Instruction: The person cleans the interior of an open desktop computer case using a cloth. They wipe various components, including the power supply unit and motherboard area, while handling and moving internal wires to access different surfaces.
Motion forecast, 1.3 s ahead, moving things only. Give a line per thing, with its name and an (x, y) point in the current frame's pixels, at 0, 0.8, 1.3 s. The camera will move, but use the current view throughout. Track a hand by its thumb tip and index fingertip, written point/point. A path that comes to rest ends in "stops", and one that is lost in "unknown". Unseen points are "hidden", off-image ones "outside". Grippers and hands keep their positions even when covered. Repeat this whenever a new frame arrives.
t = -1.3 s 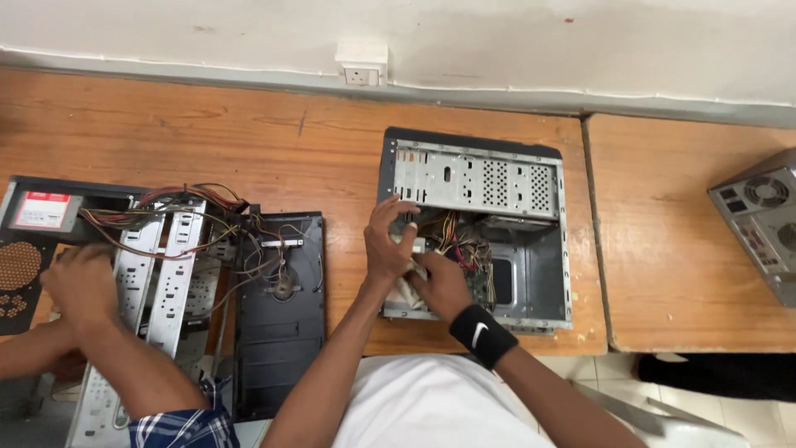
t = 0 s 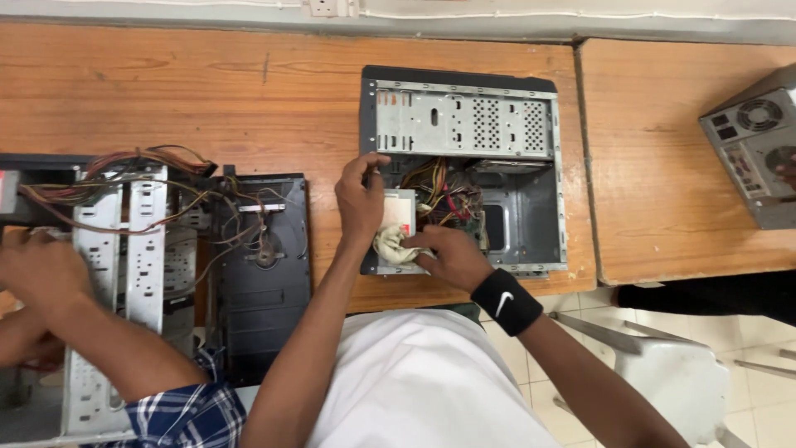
off-white cleaning cloth: (394, 245) (390, 186) (420, 225)
left hand: (375, 173)/(383, 160) (372, 159)/(358, 142) (378, 155)/(355, 135)
right hand: (421, 259)/(406, 244) (400, 205)/(393, 183) (379, 175)/(380, 178)

